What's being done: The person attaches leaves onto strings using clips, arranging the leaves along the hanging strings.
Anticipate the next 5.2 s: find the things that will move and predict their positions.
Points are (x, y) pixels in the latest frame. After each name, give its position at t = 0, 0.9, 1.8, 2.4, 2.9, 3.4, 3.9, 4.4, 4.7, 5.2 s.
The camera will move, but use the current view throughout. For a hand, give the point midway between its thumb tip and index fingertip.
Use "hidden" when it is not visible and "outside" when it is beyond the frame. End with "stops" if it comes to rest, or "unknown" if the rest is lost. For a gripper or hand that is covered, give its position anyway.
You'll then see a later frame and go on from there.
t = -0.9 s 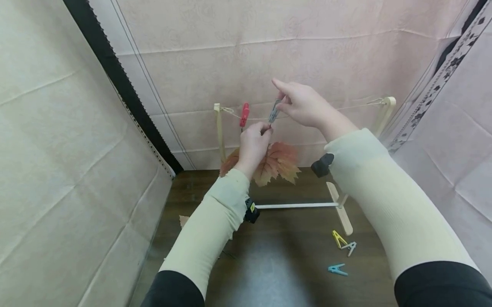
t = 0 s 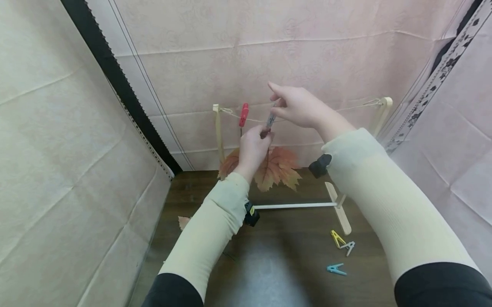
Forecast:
left hand: (270, 130) (263, 144) (266, 168) (262, 187) (251, 193) (242, 206) (229, 223) (223, 239) (223, 249) (220, 253)
right hand: (267, 96) (292, 128) (303, 162) (309, 182) (315, 191) (323, 206) (329, 216) (331, 223) (333, 230) (334, 234)

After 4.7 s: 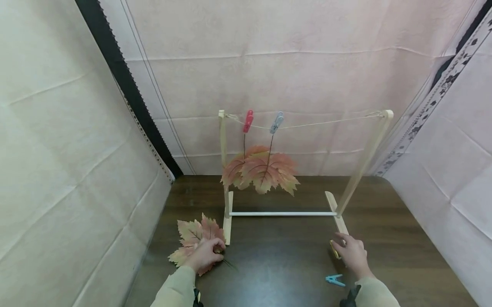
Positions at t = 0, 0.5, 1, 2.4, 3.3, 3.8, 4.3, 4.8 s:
yellow clothespin: (334, 250) (334, 246) (336, 247) (336, 241) (334, 211) (334, 200) (340, 189) (337, 179)
red-orange maple leaf: (198, 240) (197, 239) (198, 240) (207, 245) (228, 242) (252, 231) (271, 222) (281, 209)
left hand: (222, 254) (218, 258) (223, 250) (221, 220) (231, 211) (247, 208) (263, 199) (272, 186)
right hand: (332, 238) (334, 243) (336, 246) (336, 246) (335, 215) (336, 203) (333, 185) (334, 171)

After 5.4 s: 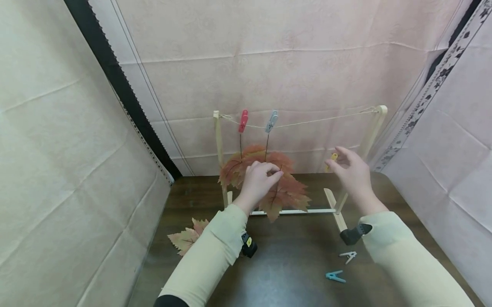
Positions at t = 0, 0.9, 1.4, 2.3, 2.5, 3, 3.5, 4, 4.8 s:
yellow clothespin: (332, 160) (329, 144) (321, 131) (304, 112) (302, 113) (302, 114) (300, 118) (299, 120) (297, 126)
red-orange maple leaf: (281, 194) (287, 184) (293, 180) (294, 172) stops
left hand: (281, 173) (288, 157) (292, 149) (292, 142) stops
right hand: (329, 153) (328, 136) (322, 119) (304, 95) (302, 96) (301, 96) (297, 100) stops

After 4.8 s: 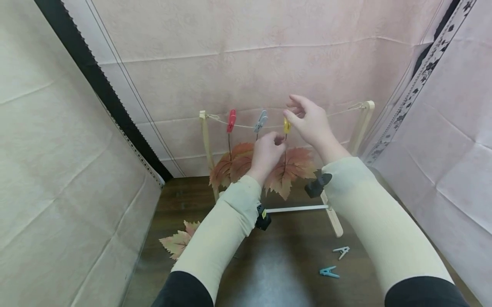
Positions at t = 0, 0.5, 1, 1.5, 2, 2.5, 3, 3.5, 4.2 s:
left hand: (284, 140) (282, 142) (287, 147) (280, 159) (261, 176) (251, 189) (241, 204) (230, 216) (218, 233)
right hand: (285, 101) (292, 108) (298, 123) (299, 139) (308, 163) (309, 178) (313, 195) (317, 210) (323, 228)

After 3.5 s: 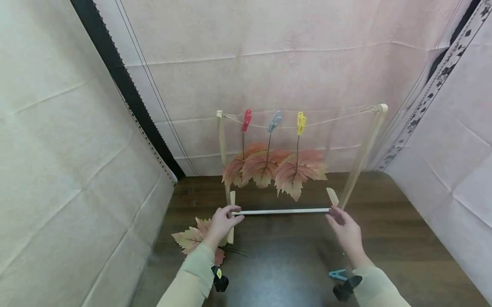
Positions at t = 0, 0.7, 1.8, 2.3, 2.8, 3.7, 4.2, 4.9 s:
pale grey clothespin: (352, 253) (352, 253) (352, 253) (350, 253) (350, 253) (341, 251) (337, 248) (336, 228)
red and yellow maple leaf: (194, 237) (194, 237) (198, 239) (198, 240) (197, 240) (196, 237) (199, 235) (205, 231)
left hand: (241, 213) (228, 230) (228, 250) (230, 251) (232, 238) (227, 227) (219, 216) (209, 204)
right hand: (327, 211) (333, 229) (347, 249) (352, 253) (351, 255) (337, 253) (332, 251) (330, 228)

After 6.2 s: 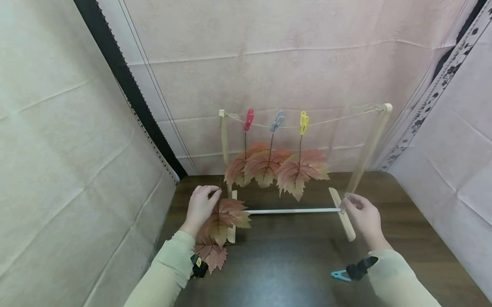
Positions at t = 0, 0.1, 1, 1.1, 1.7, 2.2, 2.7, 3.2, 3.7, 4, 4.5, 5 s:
pale grey clothespin: (345, 200) (345, 200) (349, 186) (348, 185) (346, 176) (346, 170) (349, 161) (352, 150) (348, 138) (350, 130) (348, 117) (340, 106)
red and yellow maple leaf: (223, 218) (224, 218) (249, 222) (253, 222) (268, 220) (283, 213) (296, 204) (302, 192) (311, 185) (317, 178) (321, 177) (325, 172)
left hand: (219, 190) (221, 190) (247, 197) (251, 196) (267, 194) (280, 186) (292, 176) (299, 162) (305, 152) (315, 147) (322, 143) (323, 137)
right hand: (347, 197) (347, 196) (349, 184) (348, 183) (346, 175) (346, 169) (349, 160) (351, 146) (348, 132) (350, 124) (347, 109) (343, 97)

